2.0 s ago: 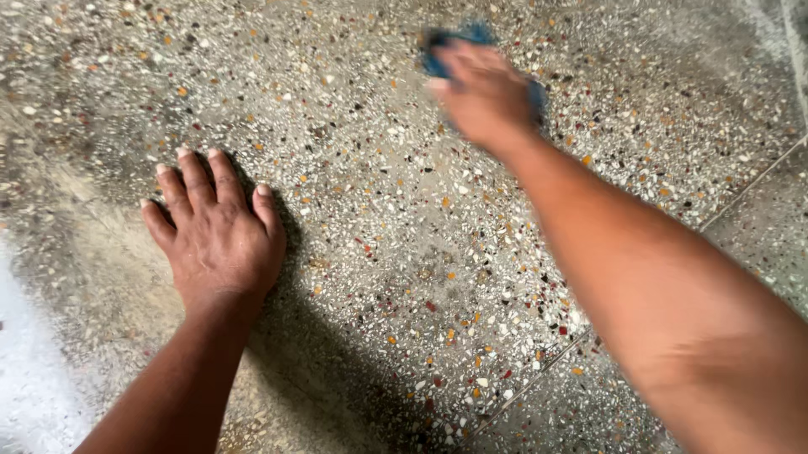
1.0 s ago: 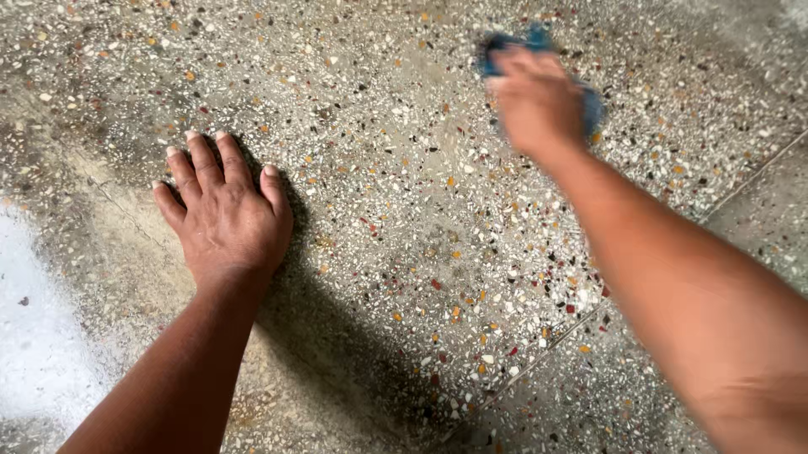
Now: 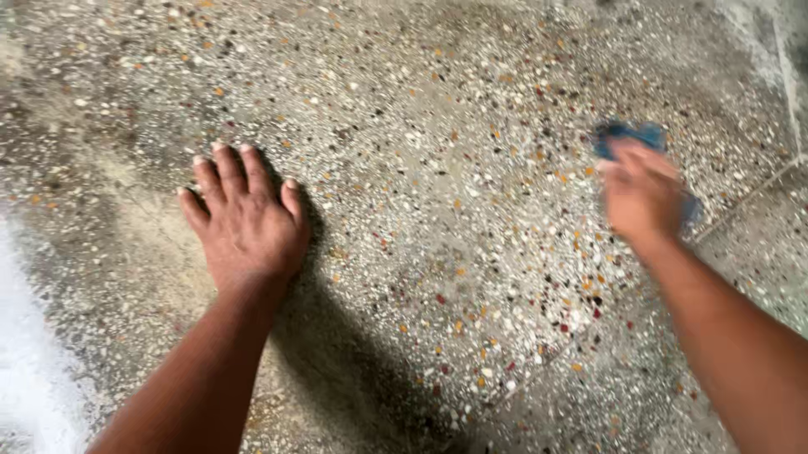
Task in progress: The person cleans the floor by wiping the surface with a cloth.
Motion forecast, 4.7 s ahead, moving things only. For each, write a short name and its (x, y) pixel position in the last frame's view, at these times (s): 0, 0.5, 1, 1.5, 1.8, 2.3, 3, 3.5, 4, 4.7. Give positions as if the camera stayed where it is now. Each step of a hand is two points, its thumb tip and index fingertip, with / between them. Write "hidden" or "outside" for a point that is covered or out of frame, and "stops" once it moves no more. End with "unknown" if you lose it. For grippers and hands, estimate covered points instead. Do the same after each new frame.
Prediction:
blue cloth: (644, 170) (399, 253) (597, 190) (476, 314) (518, 298) outside (654, 287) outside (670, 280) (807, 352)
right hand: (600, 173)/(598, 165) (376, 287)/(370, 254) (539, 192)/(552, 162) (442, 356)/(429, 310) (494, 339)/(480, 293) outside (634, 301)/(629, 265) outside (654, 298)/(652, 265) (766, 350)/(777, 334)

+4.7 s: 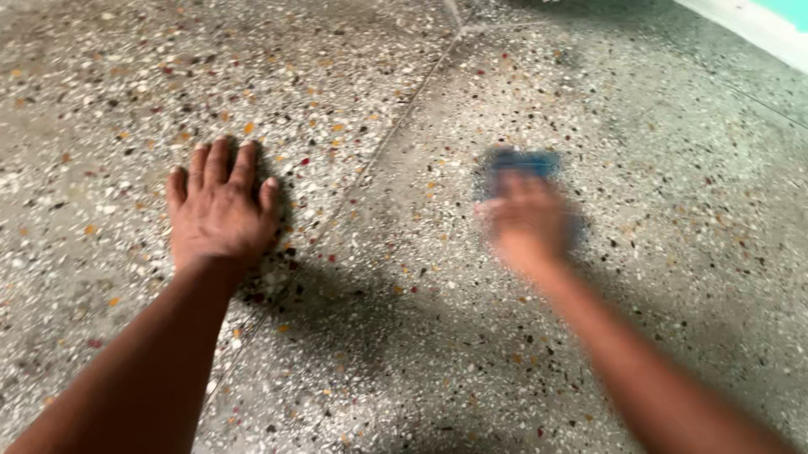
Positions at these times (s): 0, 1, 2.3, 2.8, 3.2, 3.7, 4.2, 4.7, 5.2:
blue cloth: (528, 195) (418, 279) (660, 263) (410, 338) (653, 255) (431, 290) (634, 267) (467, 282) (445, 279)
left hand: (271, 179)/(244, 138) (313, 252)/(290, 207) (314, 265)/(291, 219) (320, 269)/(298, 223) (320, 266)/(298, 221) (320, 267)/(299, 222) (319, 267)/(298, 221) (319, 263)/(297, 217) (343, 262)/(315, 209)
right hand: (500, 210)/(507, 192) (393, 308)/(396, 274) (612, 268)/(628, 251) (389, 373)/(387, 334) (623, 243)/(638, 215) (415, 307)/(415, 272) (605, 253)/(620, 231) (453, 296)/(445, 263) (412, 284)/(408, 242)

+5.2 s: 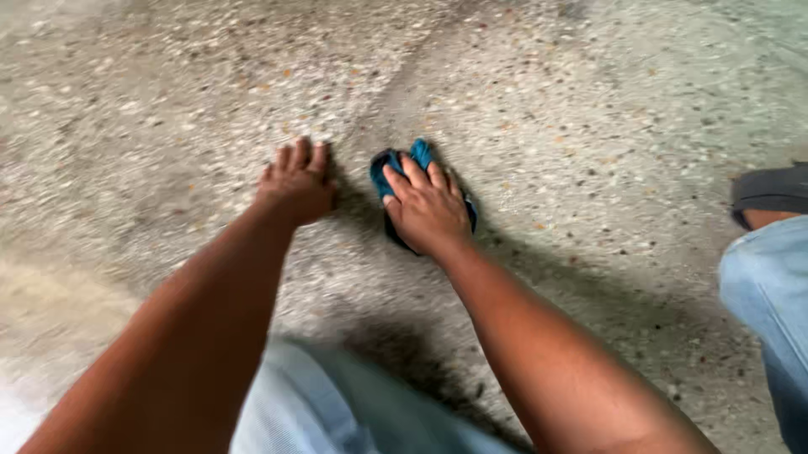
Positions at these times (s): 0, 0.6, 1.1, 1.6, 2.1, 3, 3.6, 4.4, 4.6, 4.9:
blue cloth: (418, 195) (589, 194) (282, 216) (534, 164) (197, 243) (265, 197) (504, 144) (334, 119) (447, 135) (441, 160)
left hand: (336, 179)/(317, 137) (270, 215)/(261, 173) (227, 192)/(215, 158) (128, 216)/(89, 186) (127, 212)/(96, 183) (120, 212)/(93, 183) (119, 212)/(93, 184) (119, 214)/(98, 187) (118, 213)/(95, 186) (86, 232)/(66, 209)
right hand: (388, 196)/(389, 164) (559, 172)/(579, 154) (258, 237)/(259, 196) (499, 154)/(518, 133) (176, 266)/(169, 229) (238, 210)/(245, 177) (465, 130)/(492, 109) (305, 139)/(310, 111) (405, 129)/(429, 102) (394, 150)/(421, 129)

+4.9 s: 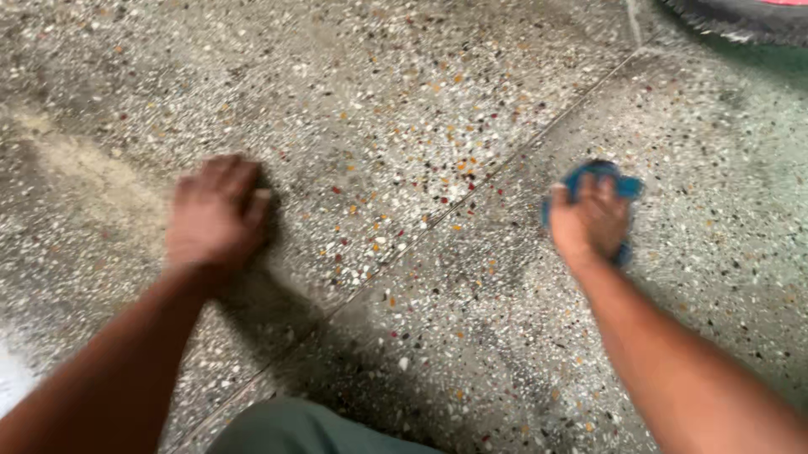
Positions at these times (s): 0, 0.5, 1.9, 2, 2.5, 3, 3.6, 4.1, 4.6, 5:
blue cloth: (593, 209) (234, 236) (434, 114) (422, 128) (232, 187) (332, 125) (308, 99) (340, 158) (277, 144) (455, 124)
left hand: (255, 190)/(236, 160) (25, 248)/outside (13, 243)/outside (12, 244)/outside (19, 240)/outside (21, 242)/outside (20, 241)/outside (24, 240)/outside (28, 237)/outside (23, 237)/outside
right hand: (548, 186)/(576, 172) (210, 282)/(196, 233) (391, 110)/(418, 83) (372, 122)/(404, 96) (223, 225)/(215, 193) (298, 141)/(322, 116) (273, 125)/(289, 93) (299, 172)/(327, 128) (266, 185)/(262, 159) (408, 116)/(439, 94)

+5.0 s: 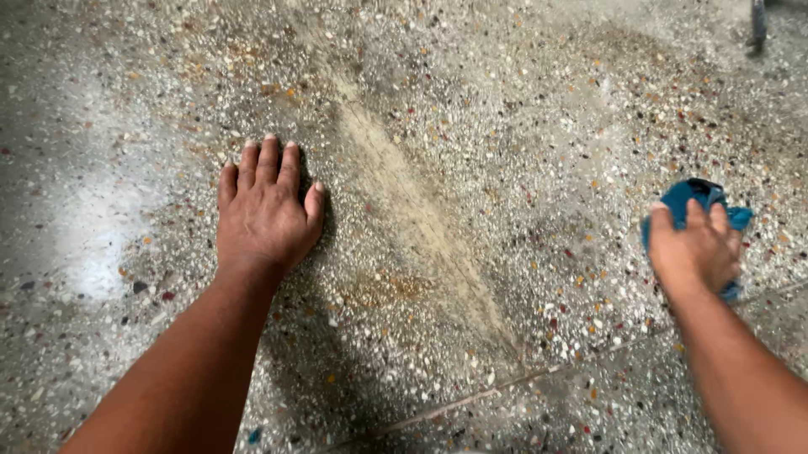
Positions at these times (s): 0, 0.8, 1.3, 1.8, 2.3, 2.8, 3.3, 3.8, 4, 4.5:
blue cloth: (696, 235) (484, 206) (686, 240) (433, 248) (629, 208) (589, 219) (424, 247) (688, 243) (651, 234) (431, 225)
right hand: (647, 207)/(685, 196) (451, 232)/(462, 195) (641, 218)/(676, 204) (394, 271)/(420, 222) (577, 199)/(603, 175) (538, 207)/(574, 186) (382, 279)/(400, 231) (639, 220)/(675, 205) (599, 212)/(642, 208) (415, 261)/(411, 225)

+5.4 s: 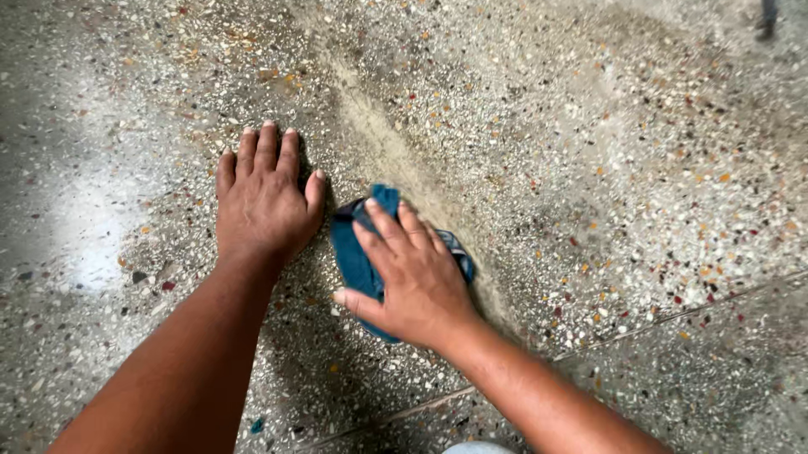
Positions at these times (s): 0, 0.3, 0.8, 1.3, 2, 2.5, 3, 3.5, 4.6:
blue cloth: (394, 261) (540, 181) (574, 237) (622, 257) (472, 260) (656, 218) (562, 255) (549, 241) (339, 259)
left hand: (316, 173)/(285, 129) (316, 171)/(284, 127) (318, 172)/(288, 129) (354, 195)/(325, 155) (364, 196)/(329, 151) (364, 192)/(330, 150) (365, 193)/(332, 150) (370, 196)/(338, 152) (156, 289)/(119, 240)
right hand: (340, 287)/(365, 211) (498, 191)/(534, 146) (538, 239)/(579, 208) (600, 261)/(613, 227) (449, 277)/(463, 231) (618, 213)/(643, 186) (519, 263)/(549, 225) (514, 249)/(528, 216) (312, 282)/(318, 238)

